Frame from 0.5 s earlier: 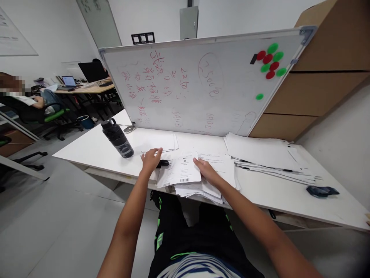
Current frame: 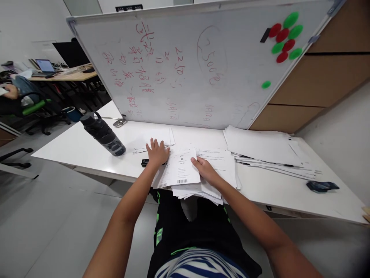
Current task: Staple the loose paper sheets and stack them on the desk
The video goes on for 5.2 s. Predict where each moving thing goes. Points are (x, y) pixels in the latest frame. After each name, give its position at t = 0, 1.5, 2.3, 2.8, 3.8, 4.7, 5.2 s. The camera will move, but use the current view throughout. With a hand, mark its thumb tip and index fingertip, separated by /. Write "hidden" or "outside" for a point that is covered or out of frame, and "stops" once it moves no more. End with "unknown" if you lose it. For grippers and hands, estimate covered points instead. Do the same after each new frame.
printed sheets with barcodes: (179, 168) (185, 168) (199, 166) stops
plain white paper sheets: (153, 137) (153, 137) (153, 137) (153, 137) (160, 139) (237, 135) (210, 168)
left hand: (169, 149)/(162, 142) (148, 157)/(151, 158) (144, 158)/(147, 158) (140, 143)/(141, 144) (165, 139)/(163, 140) (205, 129)/(203, 128) (189, 163)/(185, 156)
right hand: (192, 158)/(187, 157) (201, 165)/(195, 164) (221, 162)/(223, 161) (237, 164)/(237, 159) (237, 163)/(236, 159) (256, 182)/(251, 160) (237, 167)/(231, 162)

